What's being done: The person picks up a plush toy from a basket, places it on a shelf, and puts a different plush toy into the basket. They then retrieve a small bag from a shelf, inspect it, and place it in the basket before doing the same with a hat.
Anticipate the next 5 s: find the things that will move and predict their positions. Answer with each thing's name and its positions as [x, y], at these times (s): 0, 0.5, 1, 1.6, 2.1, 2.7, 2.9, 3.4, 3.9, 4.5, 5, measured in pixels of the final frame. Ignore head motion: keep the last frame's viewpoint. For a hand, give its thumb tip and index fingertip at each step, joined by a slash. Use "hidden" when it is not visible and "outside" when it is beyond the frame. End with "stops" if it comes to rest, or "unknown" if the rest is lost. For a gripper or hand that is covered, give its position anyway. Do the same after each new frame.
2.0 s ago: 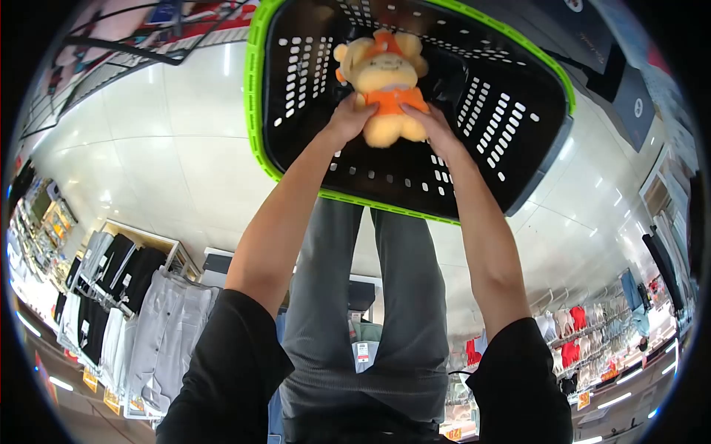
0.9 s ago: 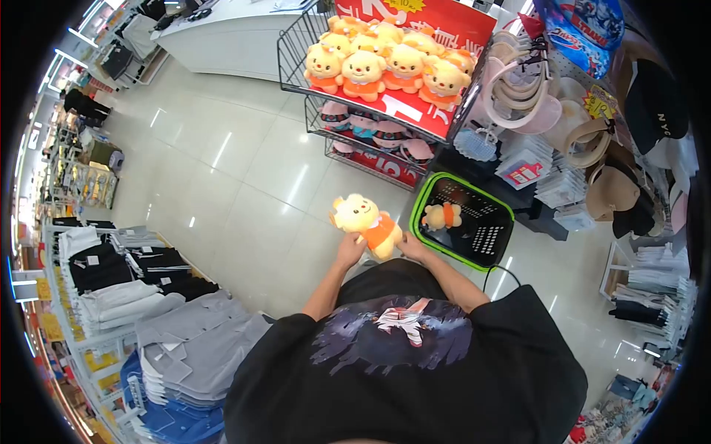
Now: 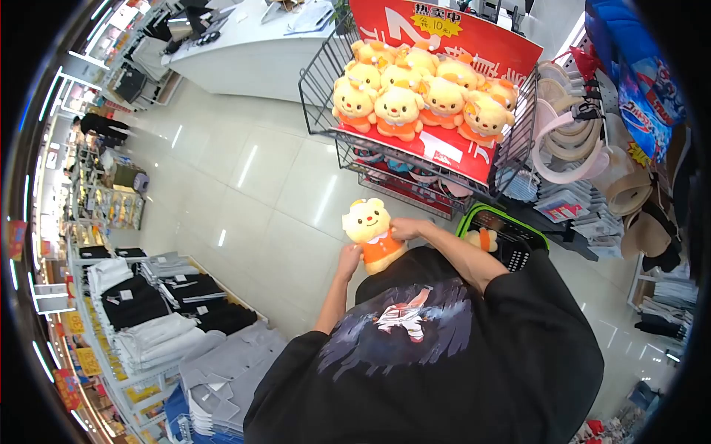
yellow plush bear in orange outfit: [373, 233] [335, 95] [451, 112] [431, 128] stops
left hand: [360, 247]/[364, 252] [326, 117]/[329, 113] [430, 114]/[432, 109] [412, 133]/[412, 135] [423, 144]/[416, 133] [406, 206]/[407, 204] [400, 264]/[401, 260] [403, 307]/[406, 307] [451, 317]/[449, 318] [494, 346]/[489, 342] [482, 319]/[480, 317]
right hand: [391, 234]/[386, 230] [371, 91]/[367, 91] [463, 130]/[465, 123] [444, 140]/[444, 140] [452, 148]/[458, 148] [453, 172]/[455, 164] [438, 211]/[442, 197] [449, 300]/[453, 296] [488, 341]/[487, 338] [505, 366]/[500, 364] [503, 341]/[503, 339]

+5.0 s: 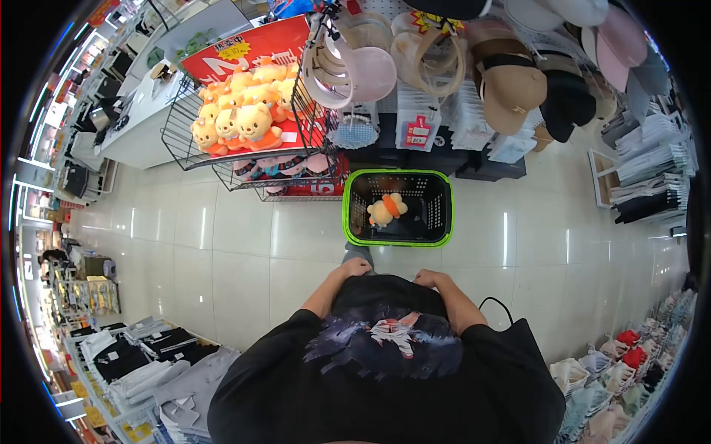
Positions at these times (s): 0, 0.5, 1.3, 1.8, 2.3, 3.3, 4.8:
small blue checked bag with pearl handle: [355, 132] [355, 132] [351, 161] [356, 195] [363, 194] [313, 143] [310, 131]
left hand: [370, 268]/[371, 268] [344, 158]/[340, 145] [349, 134]/[348, 130] [351, 191]/[346, 192] [350, 195]/[359, 179] [293, 138]/[305, 134] [295, 121]/[287, 114]
right hand: [412, 285]/[417, 285] [377, 194]/[383, 190] [351, 139]/[354, 131] [348, 194]/[351, 194] [361, 187]/[369, 191] [296, 129]/[308, 107] [300, 107]/[314, 99]

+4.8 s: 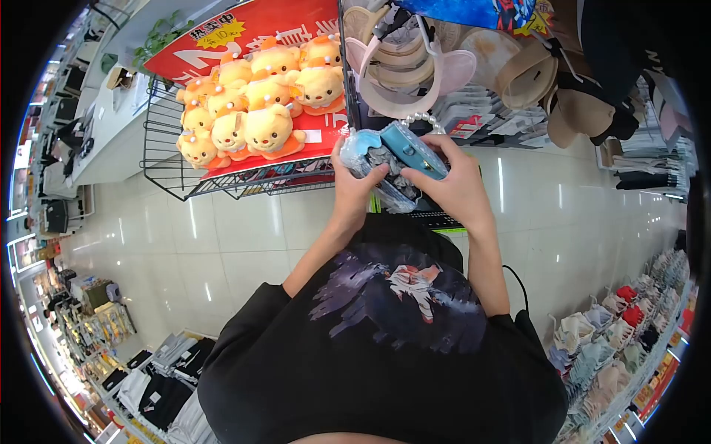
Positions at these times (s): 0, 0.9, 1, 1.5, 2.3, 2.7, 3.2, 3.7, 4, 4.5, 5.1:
small blue checked bag with pearl handle: [389, 166] [399, 171] [403, 166] [418, 164] [420, 170] [422, 175] [449, 200] [523, 261] [537, 305] [562, 324] [588, 317]
left hand: [386, 168]/[350, 140] [383, 160]/[369, 110] [393, 152]/[372, 103] [423, 153]/[386, 103] [431, 161]/[390, 110] [436, 170]/[390, 112] [453, 191]/[425, 134] [529, 264]/[504, 203] [537, 318]/[513, 263] [560, 331]/[574, 320] [579, 318]/[590, 316]
right hand: [414, 166]/[425, 146] [461, 153]/[462, 143] [459, 157]/[458, 147] [454, 173]/[455, 143] [446, 179]/[455, 150] [443, 186]/[457, 158] [526, 178]/[511, 176] [571, 229]/[567, 254] [576, 274]/[574, 288] [569, 329]/[572, 325] [585, 333]/[594, 326]

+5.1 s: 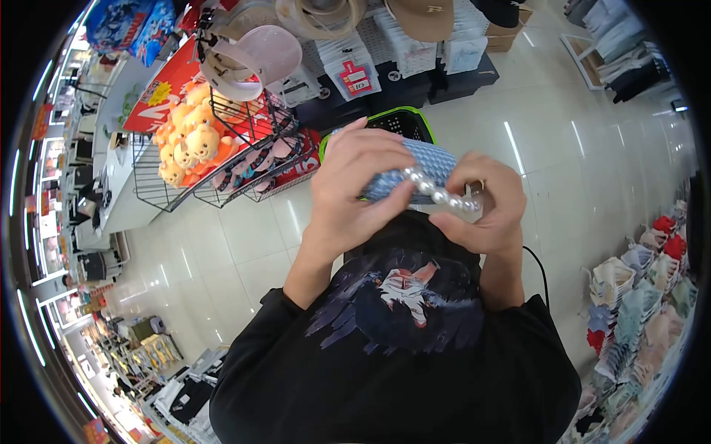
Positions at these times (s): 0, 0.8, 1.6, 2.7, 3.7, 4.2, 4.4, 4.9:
small blue checked bag with pearl handle: [408, 172] [339, 189] [325, 176] [375, 181] [400, 169] [407, 183] [408, 178] [385, 177]
left hand: [402, 184]/[406, 168] [203, 206]/[205, 195] [219, 187]/[210, 175] [356, 143]/[347, 135] [390, 165]/[388, 164] [395, 179]/[393, 176] [395, 182]/[394, 182] [350, 196]/[349, 200]
right hand: [433, 209]/[452, 192] [229, 208]/[224, 166] [252, 173]/[229, 146] [395, 118]/[376, 93] [396, 163]/[393, 160] [400, 180]/[400, 177] [400, 175]/[402, 175] [403, 187]/[406, 188]

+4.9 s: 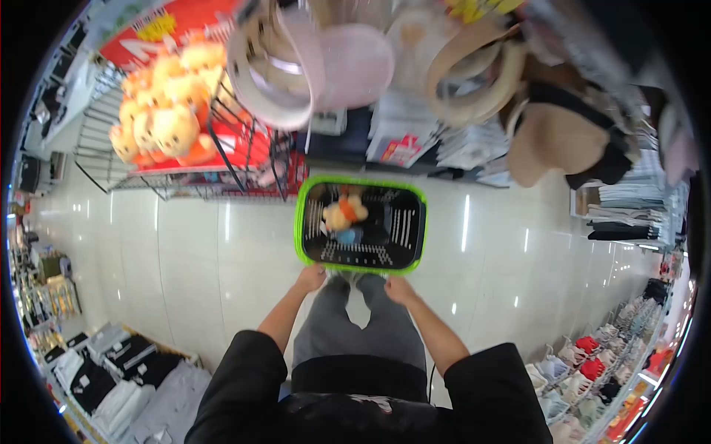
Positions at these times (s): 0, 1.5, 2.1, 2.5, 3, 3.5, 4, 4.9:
tan baseball cap with letter R: [559, 142] [559, 142] [559, 142] [559, 142] [559, 142] [584, 161] [595, 178] [618, 202]
left hand: [325, 273]/[322, 274] [462, 315]/[457, 313] [475, 255]/[471, 261] [470, 228]/[468, 235] [591, 149]/[589, 129] [607, 150]/[603, 142] [594, 140]/[588, 137] [566, 141]/[562, 146]
right hand: [385, 286]/[387, 286] [459, 345]/[452, 344] [493, 297]/[490, 297] [505, 257]/[505, 256] [605, 167]/[607, 159] [626, 152]/[619, 142] [624, 163]/[616, 153] [615, 158]/[605, 155]

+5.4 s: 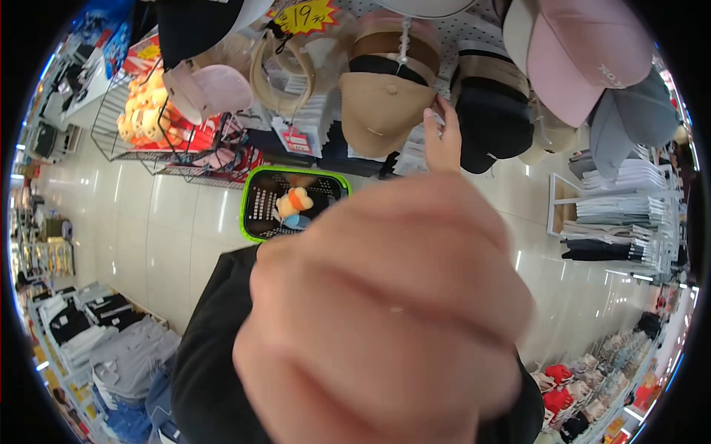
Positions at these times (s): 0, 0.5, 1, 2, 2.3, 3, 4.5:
tan baseball cap with letter R: [383, 111] [453, 107] [453, 107] [401, 147] [368, 163] [404, 278] [209, 337]
left hand: outside/[442, 348] [581, 374]/[565, 289] [596, 227]/[577, 200] [386, 109]/[381, 101] [301, 92]/[327, 87] [327, 250]/[332, 254] [206, 351]/[188, 340]
right hand: [428, 113]/[439, 99] [443, 135]/[448, 122] [456, 118]/[454, 110] [425, 81]/[435, 59] [442, 149]/[464, 101] [433, 272]/[437, 279] [233, 314]/[244, 309]

